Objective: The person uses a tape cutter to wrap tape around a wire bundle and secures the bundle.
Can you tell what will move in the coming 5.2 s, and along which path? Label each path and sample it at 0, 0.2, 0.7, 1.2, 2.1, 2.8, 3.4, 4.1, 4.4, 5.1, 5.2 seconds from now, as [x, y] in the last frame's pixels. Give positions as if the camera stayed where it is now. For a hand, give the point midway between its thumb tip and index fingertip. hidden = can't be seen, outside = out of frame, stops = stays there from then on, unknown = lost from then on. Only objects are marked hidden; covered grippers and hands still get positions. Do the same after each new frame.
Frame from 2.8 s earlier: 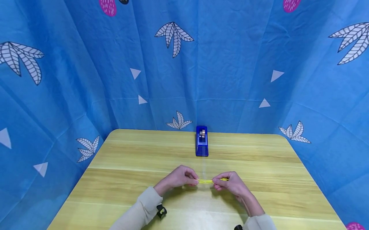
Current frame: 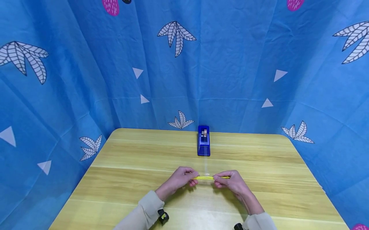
right hand: [215, 177] [215, 176] [213, 176] [214, 174] [214, 177] [215, 169] [214, 175] [215, 173] stops

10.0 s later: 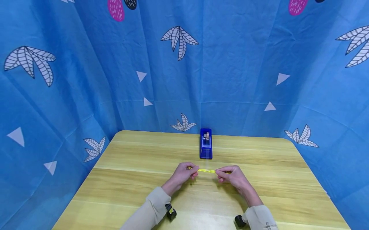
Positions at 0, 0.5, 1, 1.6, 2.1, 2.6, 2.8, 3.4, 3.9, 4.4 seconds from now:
right hand: [216, 171] [219, 165] [216, 171] [217, 170] [217, 166] [221, 164] [218, 167] [218, 168] [219, 164] [222, 162]

